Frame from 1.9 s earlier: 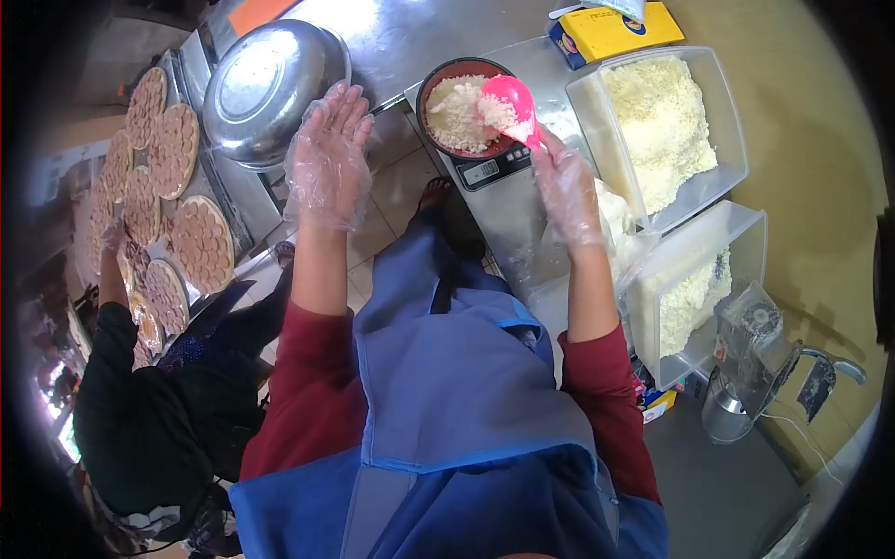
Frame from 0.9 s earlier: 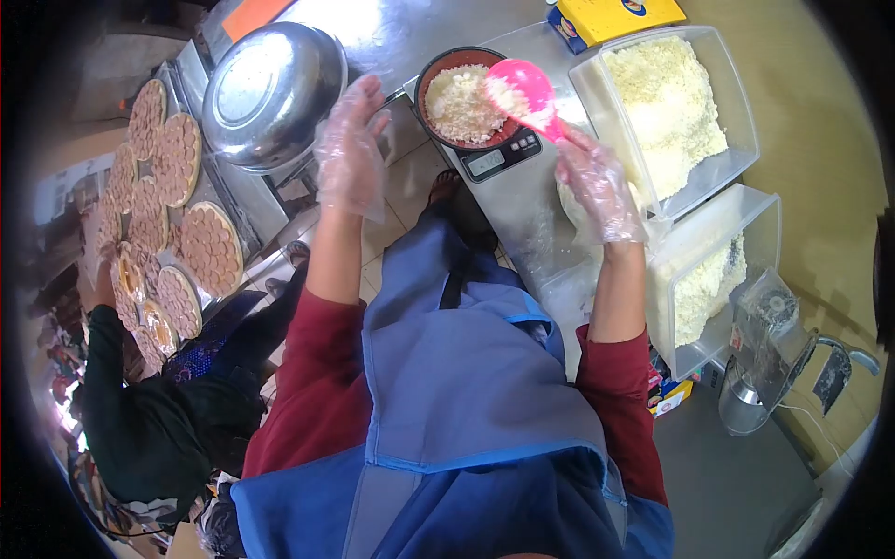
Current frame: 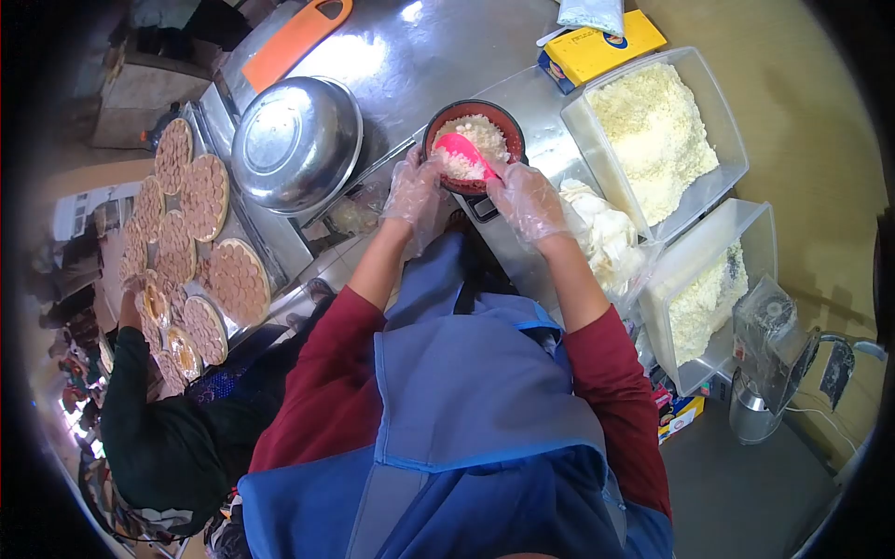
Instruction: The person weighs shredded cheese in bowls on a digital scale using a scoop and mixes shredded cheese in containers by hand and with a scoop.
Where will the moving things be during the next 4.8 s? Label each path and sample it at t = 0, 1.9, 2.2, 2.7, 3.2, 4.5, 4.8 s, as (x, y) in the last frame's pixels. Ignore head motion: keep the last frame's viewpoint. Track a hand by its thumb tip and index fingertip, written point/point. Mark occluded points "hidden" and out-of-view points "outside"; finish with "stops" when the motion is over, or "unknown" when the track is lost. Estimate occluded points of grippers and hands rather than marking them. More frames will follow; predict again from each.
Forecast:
pink plastic scoop: (461, 157) (630, 153) stops
purple and black cloth: hidden (644, 398) (644, 398) (644, 398) (641, 388) (465, 135) (476, 136)
left hand: (440, 155)/(433, 149) (470, 36)/(463, 23) (475, 114)/(467, 93) (482, 157)/(476, 129) (564, 251)/(559, 211) (471, 196)/(445, 157) (471, 198)/(440, 152)
right hand: (490, 180)/(492, 163) (644, 191)/(641, 188) (673, 241)/(688, 220) (632, 410)/(639, 401) (636, 397)/(644, 389) (471, 153)/(471, 138) (484, 123)/(485, 109)

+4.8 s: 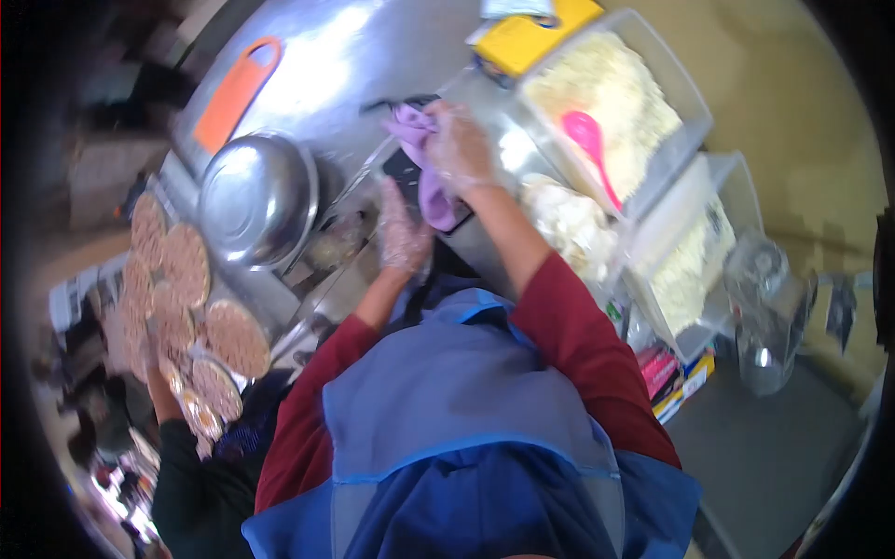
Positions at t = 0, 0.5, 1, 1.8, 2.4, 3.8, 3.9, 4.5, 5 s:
pink plastic scoop: (586, 137) (586, 137) (586, 137) (591, 127) (614, 151) (608, 135) (620, 135) (720, 353) (702, 339)
purple and black cloth: (421, 157) (520, 332) (645, 366) hidden hidden hidden hidden (639, 370) (639, 370)
clear plastic bag of cheese: (571, 231) (571, 231) (571, 231) (571, 231) (578, 234) (599, 257) (600, 259) (606, 268) (606, 268)
left hand: (432, 216)/(392, 179) (411, 232)/(377, 200) (504, 257)/(480, 215) (535, 252)/(524, 214) (574, 243)/(570, 238) (609, 313)/(611, 280) (608, 322)/(614, 288) (637, 349)/(657, 336) (666, 363)/(676, 353)
right hand: (426, 142)/(424, 128) (555, 341)/(540, 316) (647, 372)/(654, 357) (613, 156)/(607, 148) (625, 241)/(628, 240) (617, 162)/(621, 158) (625, 168)/(631, 161) (708, 368)/(706, 367) (696, 353)/(688, 358)

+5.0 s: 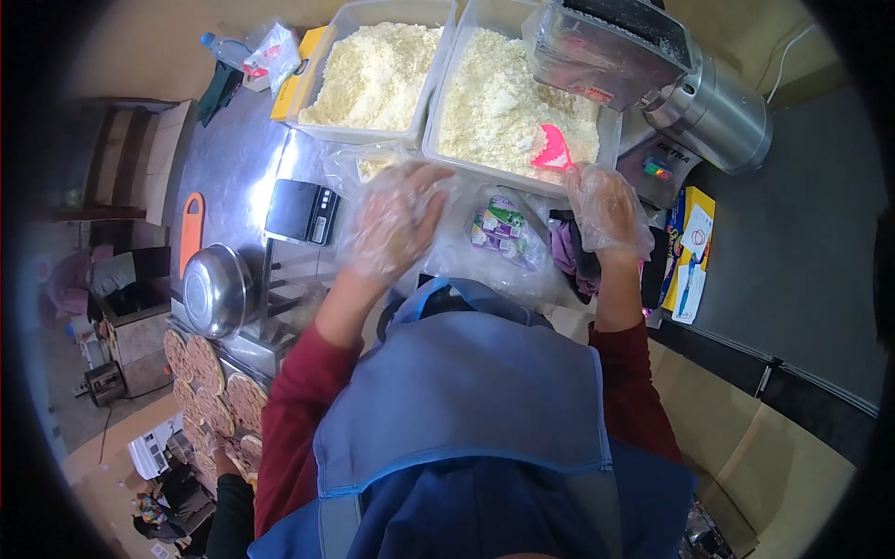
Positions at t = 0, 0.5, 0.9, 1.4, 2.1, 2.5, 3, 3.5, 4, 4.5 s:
pink plastic scoop: (554, 150) (561, 153) (563, 152) (563, 155) (538, 106) (525, 109) (467, 132) (486, 99) (537, 108) (542, 97)
left hand: (442, 194)/(448, 176) (525, 146)/(523, 136) (526, 147)/(524, 136) (517, 117)/(520, 118) (379, 176)/(383, 161) (358, 180)/(361, 157) (351, 113)/(362, 94) (460, 62)/(451, 24) (457, 60)/(450, 23) (457, 53)/(453, 18)
right hand: (571, 171)/(583, 187) (576, 180)/(580, 194) (575, 180)/(579, 189) (574, 180)/(579, 188) (563, 146)/(564, 134) (556, 140)/(562, 137) (521, 145)/(528, 145) (512, 137)/(529, 149) (548, 141)/(561, 158) (555, 141)/(564, 134)

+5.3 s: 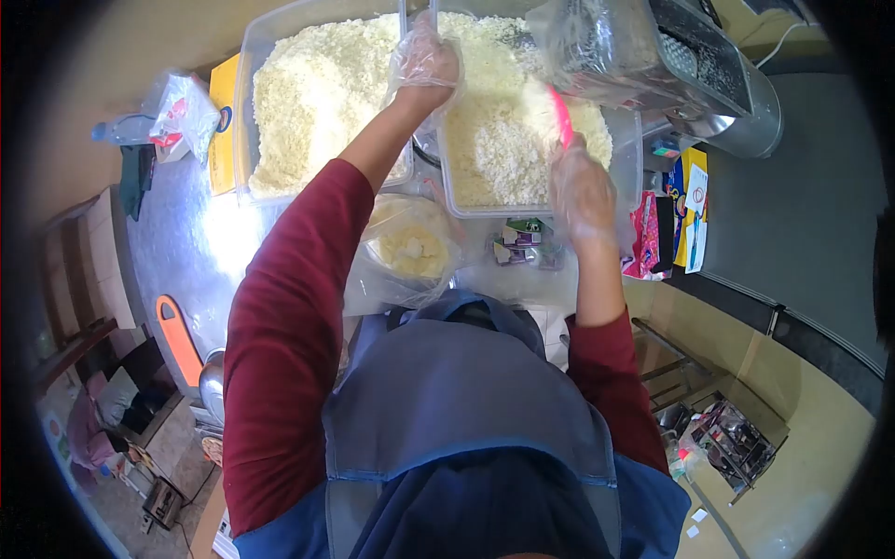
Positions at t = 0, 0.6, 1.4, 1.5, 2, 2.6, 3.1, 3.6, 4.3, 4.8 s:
pink plastic scoop: (561, 115) (558, 101) (494, 39) (507, 51) (559, 114) (513, 91) (513, 88) (553, 106) (550, 137) (574, 141)
left hand: (444, 42)/(427, 11) (448, 41)/(427, 16) (440, 28)/(423, 16) (440, 28)/(424, 17) (448, 30)/(429, 12) (373, 87)/(357, 53) (322, 143)/(310, 106) (523, 189)/(534, 134) (504, 199)/(515, 160) (446, 91)/(449, 62)
right hand: (561, 156)/(568, 164) (575, 140)/(585, 140) (557, 102)/(560, 82) (558, 106)/(558, 85) (587, 164)/(592, 131) (550, 117)/(550, 103) (554, 115)/(544, 94) (575, 171)/(572, 147) (585, 203)/(588, 170) (601, 178)/(604, 169)

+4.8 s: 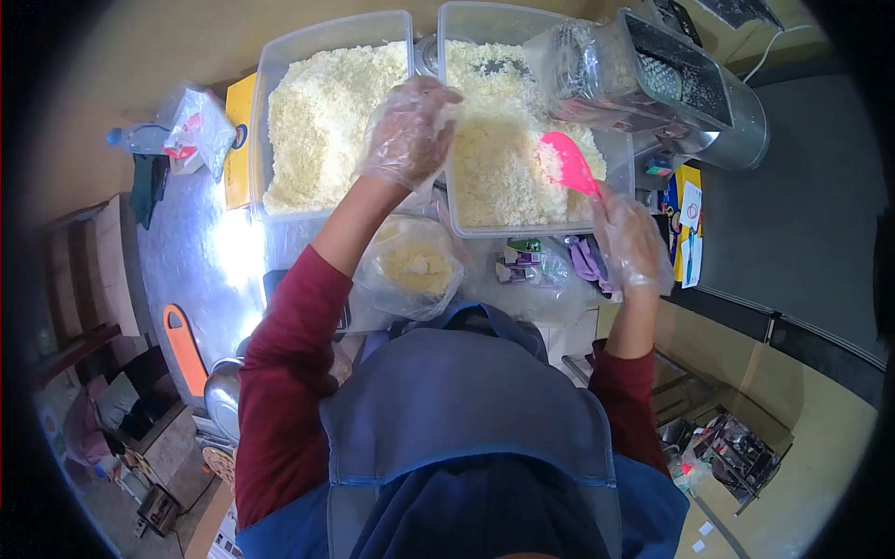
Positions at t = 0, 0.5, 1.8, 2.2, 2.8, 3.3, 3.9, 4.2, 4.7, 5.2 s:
pink plastic scoop: (568, 164) (580, 176) (504, 166) (588, 183) (589, 154) (574, 131) (509, 79) (587, 140) (576, 145) (590, 152)
left hand: (450, 118)/(453, 91) (473, 123)/(458, 121) (456, 84)/(442, 57) (454, 75)/(437, 55) (453, 77)/(436, 51) (451, 74)/(432, 44) (447, 75)/(430, 51) (452, 78)/(433, 50) (486, 152)/(485, 142) (480, 139)/(468, 139)
right hand: (593, 197)/(597, 189) (610, 216)/(612, 205) (555, 200)/(558, 187) (599, 199)/(609, 207) (586, 178)/(601, 175) (566, 141)/(577, 147) (547, 123)/(552, 106) (591, 163)/(597, 150) (594, 180)/(598, 158) (603, 183)/(608, 164)

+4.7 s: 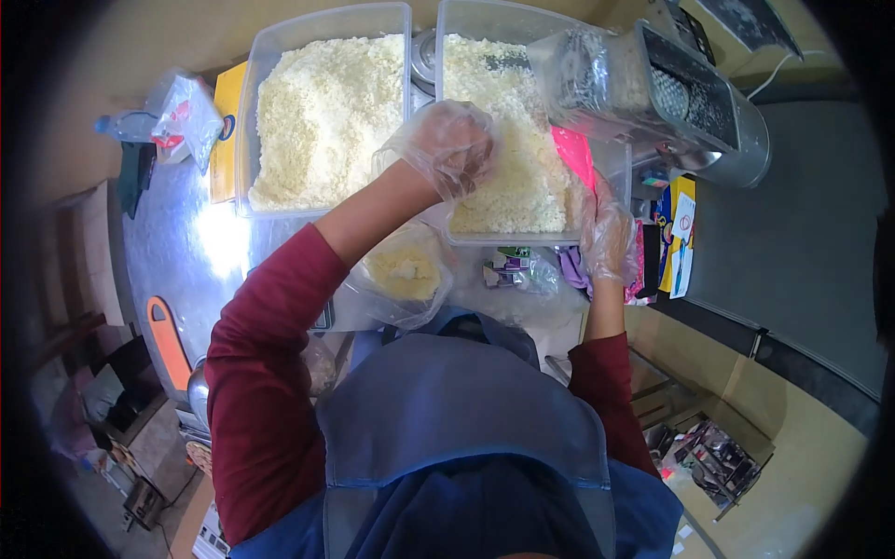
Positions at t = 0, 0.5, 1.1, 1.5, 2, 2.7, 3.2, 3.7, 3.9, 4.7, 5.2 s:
pink plastic scoop: (575, 154) (589, 161) (562, 172) (519, 180) (504, 168) (530, 191) (522, 162) (515, 204) (565, 190) (513, 157) (554, 150)
left hand: (481, 156)/(481, 146) (477, 144)/(463, 143) (392, 275)/(399, 261) (451, 89)/(429, 64) (447, 90)/(429, 65) (448, 90)/(438, 73) (444, 94)/(442, 85) (446, 95)/(445, 83) (460, 95)/(440, 64) (455, 91)/(430, 66) (447, 89)/(428, 69)
right hand: (590, 191)/(596, 168) (600, 195)/(606, 175) (588, 210)/(589, 183) (566, 217)/(564, 186) (556, 211)/(554, 185) (575, 232)/(567, 201) (556, 199)/(557, 181) (569, 228)/(560, 203) (590, 216)/(599, 213) (544, 194)/(555, 189) (568, 186)/(574, 169)

